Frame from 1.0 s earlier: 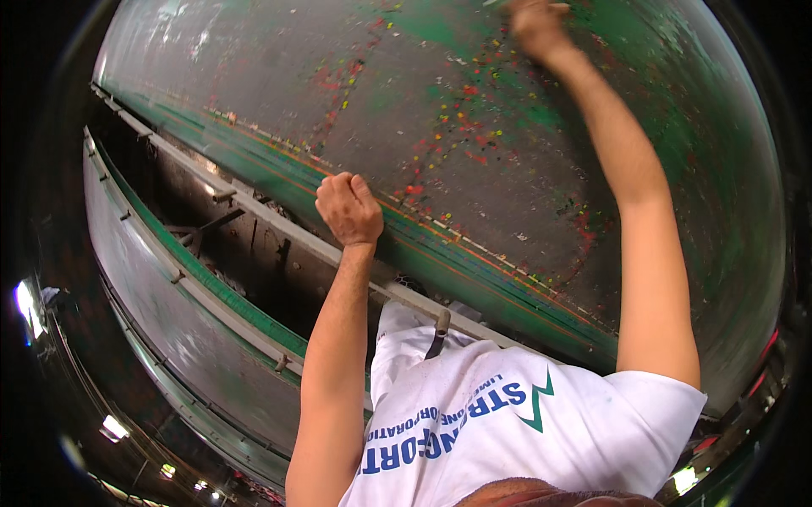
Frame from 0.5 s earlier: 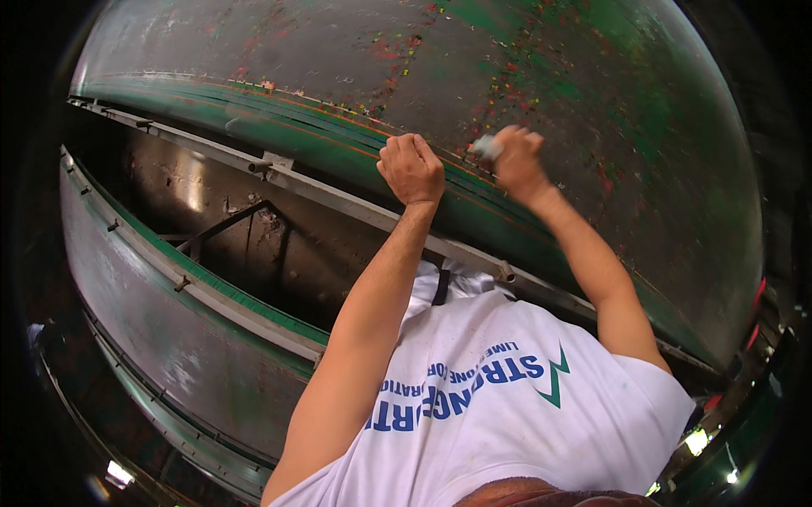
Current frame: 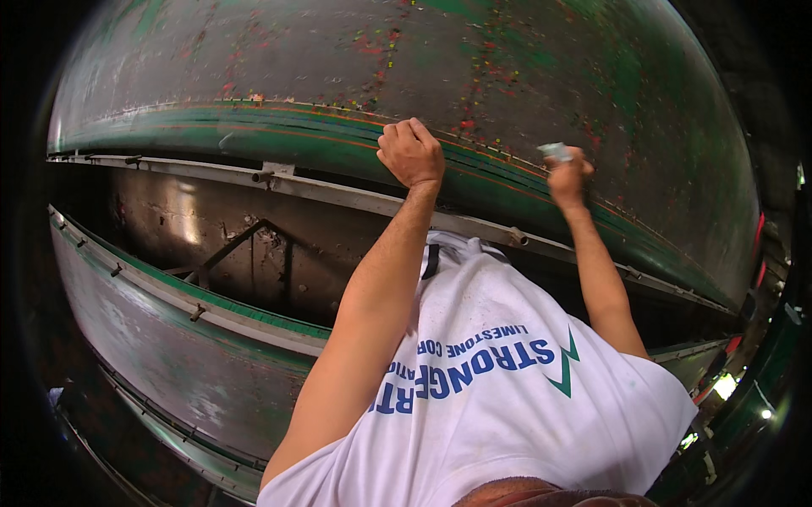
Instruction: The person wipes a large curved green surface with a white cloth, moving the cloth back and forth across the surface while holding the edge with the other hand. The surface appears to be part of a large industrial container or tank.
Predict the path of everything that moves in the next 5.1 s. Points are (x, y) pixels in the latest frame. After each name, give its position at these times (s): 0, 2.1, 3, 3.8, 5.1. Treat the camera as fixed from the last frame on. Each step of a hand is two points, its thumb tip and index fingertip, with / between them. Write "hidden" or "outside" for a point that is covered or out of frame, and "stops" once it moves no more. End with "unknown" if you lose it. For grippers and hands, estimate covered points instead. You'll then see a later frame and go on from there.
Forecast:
small white cloth: (554, 152) (371, 59) outside outside (246, 35)
left hand: (415, 121)/(413, 127) (216, 82)/(223, 82) (217, 84)/(220, 90) (226, 85)/(223, 89) (201, 78)/(215, 85)
right hand: (553, 159)/(558, 155) (390, 61)/(381, 56) outside outside (258, 39)/(252, 38)

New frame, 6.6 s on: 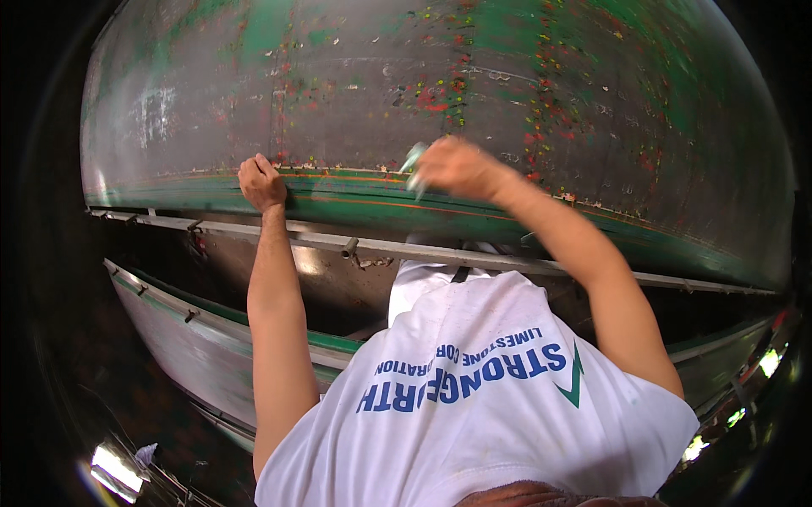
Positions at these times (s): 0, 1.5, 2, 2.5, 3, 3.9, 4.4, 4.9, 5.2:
small white cloth: (416, 169) (483, 68) (392, 131) (409, 72) outside (311, 14) (278, 169) (287, 112) (500, 149)
left hand: (260, 154)/(262, 164) (272, 156)/(276, 170) (261, 154)/(265, 163) (260, 159)/(266, 165) (261, 163)/(266, 165) (263, 162)/(268, 160) (251, 165)/(258, 156) (244, 158)/(258, 151) (228, 156)/(244, 157)
right hand: (433, 176)/(423, 175) (497, 75)/(483, 66) (414, 138)/(406, 138) (440, 65)/(428, 61) outside outside (293, 149)/(288, 144) (308, 113)/(302, 100) (492, 156)/(498, 150)

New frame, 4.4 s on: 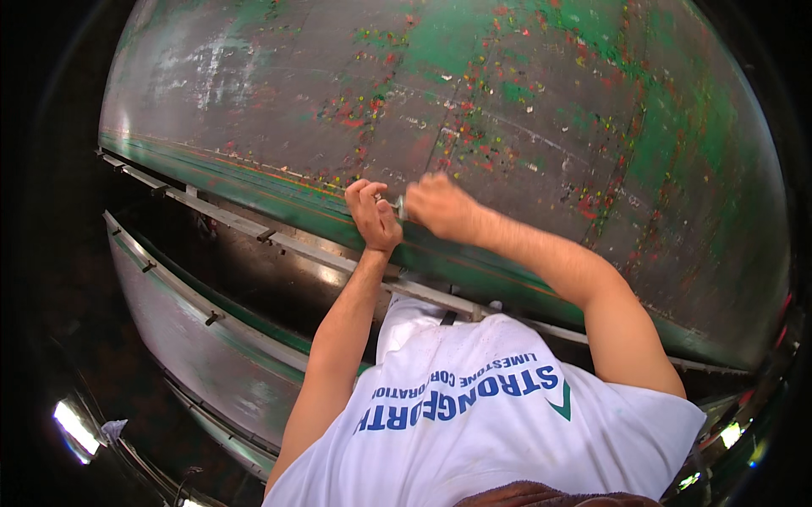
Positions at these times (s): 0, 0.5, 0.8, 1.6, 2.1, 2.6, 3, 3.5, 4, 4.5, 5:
small white cloth: (401, 207) (429, 147) (601, 249) (438, 175) (245, 145) (251, 120) (240, 140) (257, 62) (421, 39) (368, 127) (326, 86)
left hand: (386, 199)/(385, 186) (374, 186)/(385, 180) (351, 174)/(366, 181) (211, 128)/(220, 129) (201, 137)/(218, 137) (207, 134)/(222, 138) (216, 133)/(228, 147) (215, 136)/(226, 149) (213, 135)/(224, 150) (213, 138)/(222, 154) (213, 140)/(220, 157)
right hand: (425, 191)/(421, 183) (454, 158)/(452, 142) (593, 252)/(597, 248) (429, 178)/(436, 170) (262, 141)/(260, 134) (265, 117)/(261, 110) (251, 129)/(252, 121) (271, 65)/(266, 52) (420, 54)/(420, 42) (391, 129)/(378, 120) (351, 76)/(348, 69)

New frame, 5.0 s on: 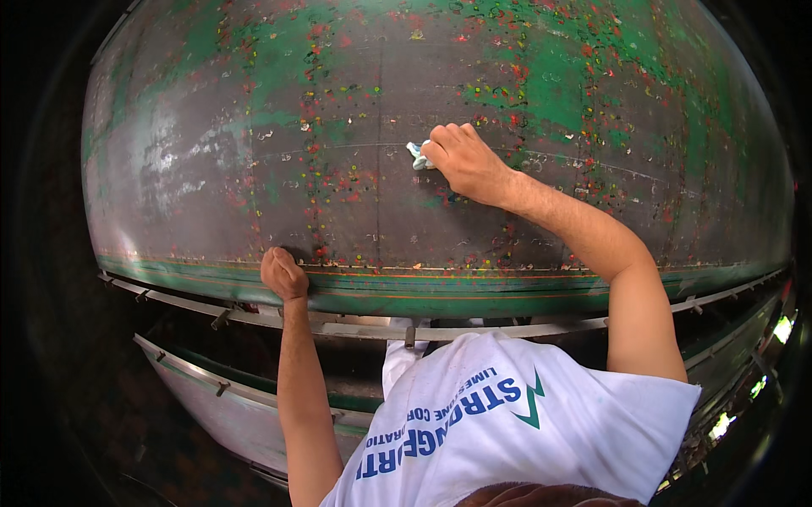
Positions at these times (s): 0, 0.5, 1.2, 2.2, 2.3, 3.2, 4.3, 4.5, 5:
small white cloth: (419, 155) (427, 33) (331, 13) (310, 75) (309, 165) (576, 155) (211, 237) (317, 229) (251, 221)
left hand: (276, 247)/(289, 262) (281, 246)/(291, 261) (298, 244)/(306, 257) (300, 247)/(308, 258) (298, 246)/(307, 258) (298, 235)/(308, 253) (150, 232)/(165, 232) (156, 230)/(170, 230) (156, 232)/(172, 230)
right hand: (447, 140)/(439, 131) (447, 35)/(450, 30) (334, 18)/(342, 8) (326, 81)/(325, 70) (323, 175)/(322, 164) (573, 166)/(580, 153) (224, 245)/(218, 238) (314, 230)/(311, 217) (262, 230)/(259, 224)

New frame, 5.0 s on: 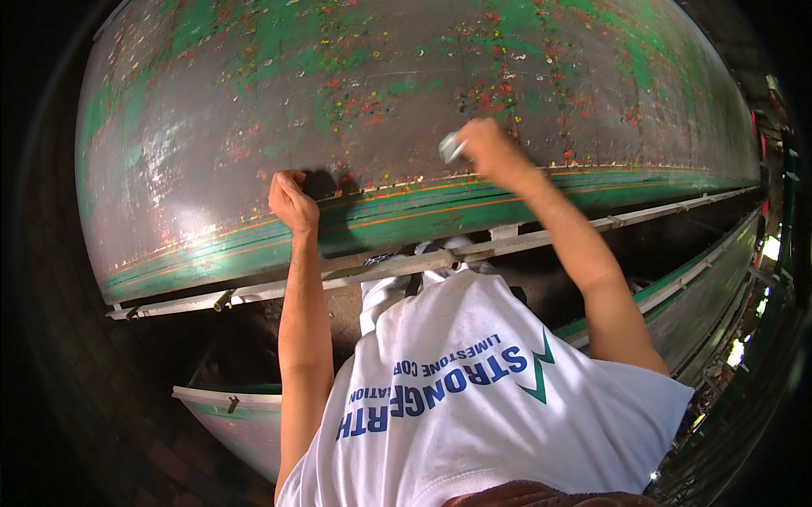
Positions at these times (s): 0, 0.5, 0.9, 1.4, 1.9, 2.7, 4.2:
small white cloth: (452, 147) (458, 117) (453, 164) (439, 127) (421, 36) hidden (439, 171)
left hand: (281, 174)/(299, 178) (282, 177)/(295, 185) (285, 176)/(293, 189) (287, 181)/(291, 196) (291, 181)/(296, 193) (305, 174)/(306, 184) (196, 212)/(228, 209)
right hand: (474, 153)/(468, 147) (472, 124)/(469, 122) (469, 152)/(467, 149) (454, 109)/(452, 105) (444, 24)/(435, 24) outside (449, 185)/(443, 167)

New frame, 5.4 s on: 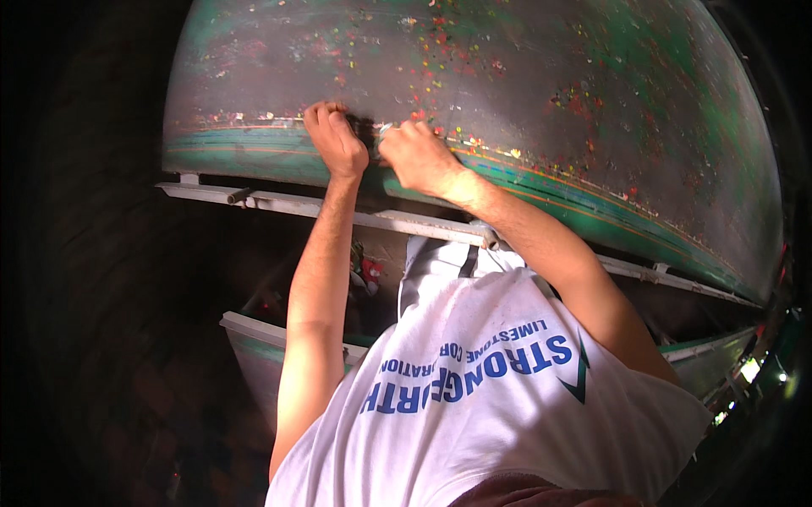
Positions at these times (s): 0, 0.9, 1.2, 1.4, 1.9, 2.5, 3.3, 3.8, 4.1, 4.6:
small white cloth: (383, 133) outside (500, 102) (588, 68) outside outside outside (415, 90) (369, 69) (430, 76)
left hand: (336, 112)/(345, 108) (369, 106)/(365, 99) (375, 67)/(366, 59) (371, 70)/(361, 64) (366, 74)/(353, 75) (382, 81)/(365, 77) (394, 74)/(382, 73) (367, 55)/(375, 75) (216, 84)/(227, 95) (206, 106)/(206, 120)
right hand: (402, 153)/(401, 148) (504, 10)/(498, 2) (528, 103)/(527, 101) (589, 90)/(586, 84) (583, 8)/(580, 6) outside outside (426, 106)/(428, 93) (368, 81)/(374, 78) (415, 85)/(423, 82)

